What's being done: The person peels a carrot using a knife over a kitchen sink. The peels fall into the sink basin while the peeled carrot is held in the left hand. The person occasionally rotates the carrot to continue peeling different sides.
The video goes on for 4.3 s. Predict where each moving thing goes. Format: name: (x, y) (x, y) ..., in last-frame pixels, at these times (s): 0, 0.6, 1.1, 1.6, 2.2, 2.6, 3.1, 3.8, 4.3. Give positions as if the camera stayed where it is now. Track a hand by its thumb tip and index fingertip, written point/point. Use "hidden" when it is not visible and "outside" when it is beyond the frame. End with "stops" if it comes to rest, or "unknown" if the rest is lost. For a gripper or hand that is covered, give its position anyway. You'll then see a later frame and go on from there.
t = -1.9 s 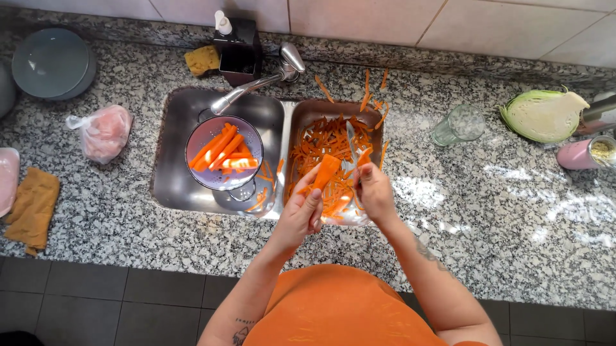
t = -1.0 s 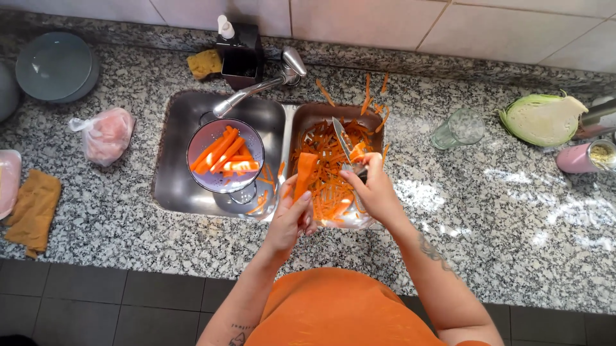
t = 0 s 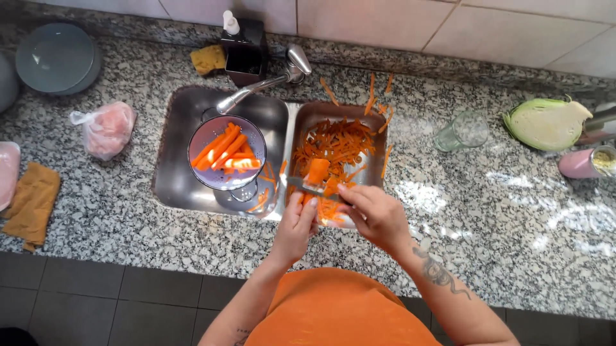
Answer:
black-handled knife: (318, 191) (364, 146) (338, 174) (353, 153) (351, 166) (364, 151) (345, 159) (336, 178) (358, 148)
long carrot: (313, 182) (310, 187) (309, 198) (319, 194) (317, 200) (322, 199) (318, 194) (310, 203) (313, 193)
right hand: (337, 206)/(337, 191) (376, 168)/(379, 159) (357, 193)/(358, 180) (365, 176)/(369, 165) (366, 188)/(367, 175) (376, 175)/(379, 164) (356, 179)/(356, 160) (358, 198)/(352, 184) (369, 167)/(370, 158)

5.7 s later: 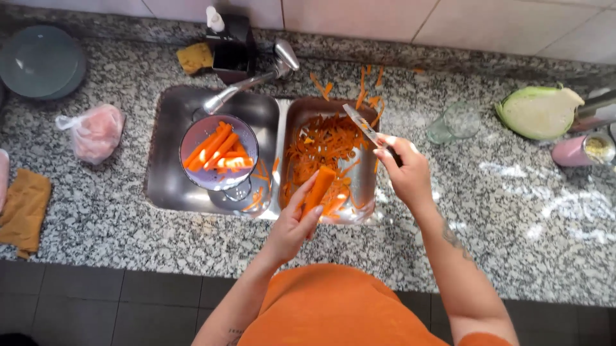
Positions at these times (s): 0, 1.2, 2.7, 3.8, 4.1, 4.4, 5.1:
black-handled knife: (369, 132) (350, 161) (375, 158) (346, 163) (341, 164) (336, 161) (318, 180)
long carrot: (317, 192) (314, 166) (236, 130) stops
short carrot: hidden hidden (341, 165) (314, 178) (322, 188) (320, 184) (307, 178)
left hand: (321, 209)/(318, 171) (314, 169)/(316, 164) (348, 176)/(347, 156) (304, 184)/(303, 169) (318, 199)/(308, 179) (321, 198)/(304, 182) (305, 190)/(320, 188)
right hand: (377, 150)/(378, 139) (347, 182)/(354, 171) (370, 172)/(373, 178) (325, 204)/(345, 191) (330, 204)/(347, 192) (334, 188)/(342, 193) (338, 207)/(338, 174)

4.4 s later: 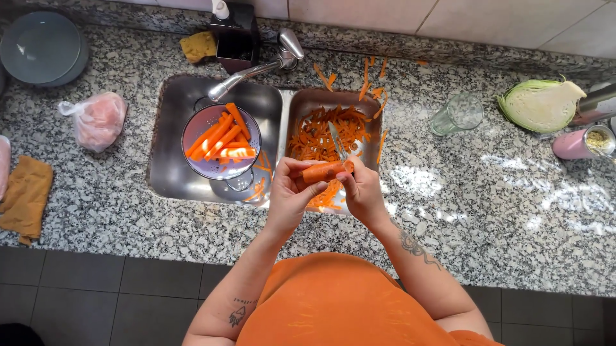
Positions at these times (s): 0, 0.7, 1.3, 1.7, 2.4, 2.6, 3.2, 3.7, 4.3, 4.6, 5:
black-handled knife: (340, 148) (323, 166) (330, 154) (340, 147) (340, 135) (325, 140) (329, 162) (325, 169) (332, 137) (324, 165) (330, 161)
short carrot: (324, 171) (311, 165) (300, 169) (307, 171) (329, 176) (326, 175) (313, 175) (314, 173) (327, 178) (309, 173) (315, 176)
left hand: (326, 184)/(309, 168) (309, 176)/(324, 176) (297, 182)/(314, 189) (300, 184)/(316, 198) (332, 194)/(321, 200) (326, 191)/(318, 193) (313, 187)/(314, 199) (302, 179)/(315, 198) (334, 197)/(330, 190) (317, 184)/(314, 205) (319, 189)/(313, 204)
right hand: (338, 174)/(345, 181) (342, 193)/(342, 161) (351, 177)/(351, 157) (361, 169)/(358, 152) (332, 164)/(332, 163) (343, 168)/(341, 148) (350, 182)/(347, 165) (352, 190)/(347, 172) (329, 169)/(328, 164) (350, 185)/(345, 165) (357, 182)/(351, 164)

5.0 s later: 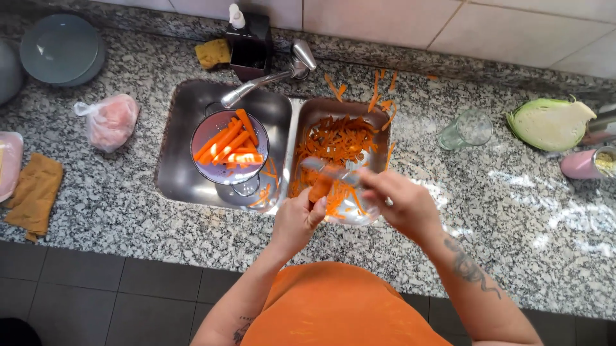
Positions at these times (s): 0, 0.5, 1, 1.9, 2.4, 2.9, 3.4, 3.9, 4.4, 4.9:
black-handled knife: (337, 172) (362, 149) (347, 144) (368, 134) (340, 148) (357, 157) (326, 193) (343, 161) (401, 164) (361, 208)
short carrot: (321, 186) (318, 183) (335, 194) (318, 185) (332, 191) (308, 172) (320, 180) (330, 172) (337, 159) (324, 168)
left hand: (325, 200)/(318, 213) (311, 191)/(316, 213) (324, 194)/(337, 218) (316, 201)/(321, 208) (336, 205)/(324, 202) (309, 179)/(322, 166) (328, 201)/(336, 194) (327, 195)/(327, 191) (325, 189)/(323, 186) (335, 171)/(340, 153)
right hand: (364, 194)/(358, 176) (380, 171)/(378, 154) (344, 178)/(336, 172) (386, 161)/(386, 142) (354, 178)/(339, 171) (359, 184)/(359, 172) (354, 206)/(343, 192) (367, 179)/(362, 163) (401, 188)/(407, 190) (351, 203)/(360, 206)

